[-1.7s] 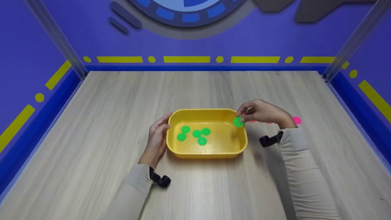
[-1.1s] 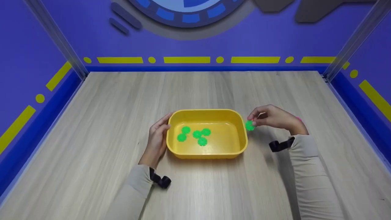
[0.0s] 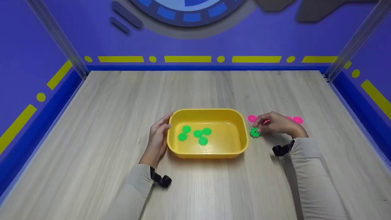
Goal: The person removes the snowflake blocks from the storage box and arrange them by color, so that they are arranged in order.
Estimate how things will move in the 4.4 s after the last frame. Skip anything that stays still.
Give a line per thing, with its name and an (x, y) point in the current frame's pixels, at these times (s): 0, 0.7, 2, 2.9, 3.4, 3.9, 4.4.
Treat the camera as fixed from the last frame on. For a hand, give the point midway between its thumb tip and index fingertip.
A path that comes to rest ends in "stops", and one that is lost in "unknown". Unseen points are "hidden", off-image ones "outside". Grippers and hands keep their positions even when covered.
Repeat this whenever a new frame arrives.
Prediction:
right hand: (258, 132) (258, 133) (257, 132) (255, 125) (249, 120) (241, 118) (232, 118)

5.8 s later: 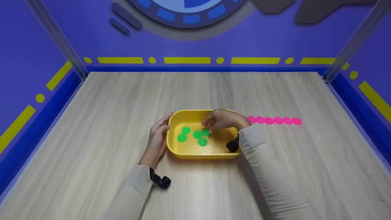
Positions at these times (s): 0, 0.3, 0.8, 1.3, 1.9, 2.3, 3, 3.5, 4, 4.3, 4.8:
green snowflake block: (206, 132) (206, 132) (206, 134) (207, 135) (208, 136) (208, 136) (211, 136) (212, 134) (214, 130) (217, 127) (225, 121)
right hand: (209, 131) (210, 133) (210, 136) (211, 137) (211, 138) (211, 138) (214, 136) (216, 134) (218, 131) (221, 128) (228, 122)

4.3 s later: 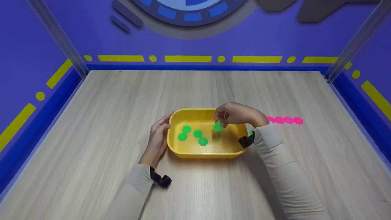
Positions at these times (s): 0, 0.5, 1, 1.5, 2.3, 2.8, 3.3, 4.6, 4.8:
green snowflake block: (218, 126) (226, 121) (238, 119) (246, 119) (259, 125) (263, 130) (264, 132) stops
right hand: (222, 127) (229, 121) (241, 120) (249, 120) (263, 125) (268, 130) (268, 132) stops

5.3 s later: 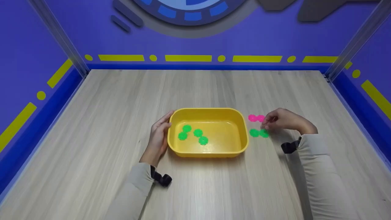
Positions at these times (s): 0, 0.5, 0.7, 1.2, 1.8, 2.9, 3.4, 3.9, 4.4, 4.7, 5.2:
right hand: (267, 129) (263, 124) (260, 123) (249, 121) (233, 120) (209, 129) (203, 133) (200, 134) stops

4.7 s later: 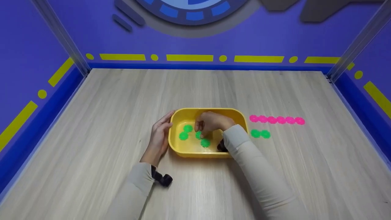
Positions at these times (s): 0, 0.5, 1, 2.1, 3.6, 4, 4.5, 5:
green snowflake block: (199, 135) (199, 135) (200, 135) (205, 130) (227, 120) (236, 118) (248, 119) (257, 122)
right hand: (202, 137) (203, 136) (202, 137) (208, 129) (231, 120) (241, 118) (253, 119) (262, 122)

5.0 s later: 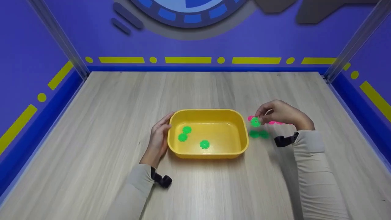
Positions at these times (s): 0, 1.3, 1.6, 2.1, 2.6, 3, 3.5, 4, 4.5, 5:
green snowflake block: (255, 122) (273, 131) (273, 133) stops
right hand: (260, 122) (276, 131) (277, 132) (278, 134) (278, 134) (277, 134) (277, 133) (276, 130) (269, 123) (261, 120)

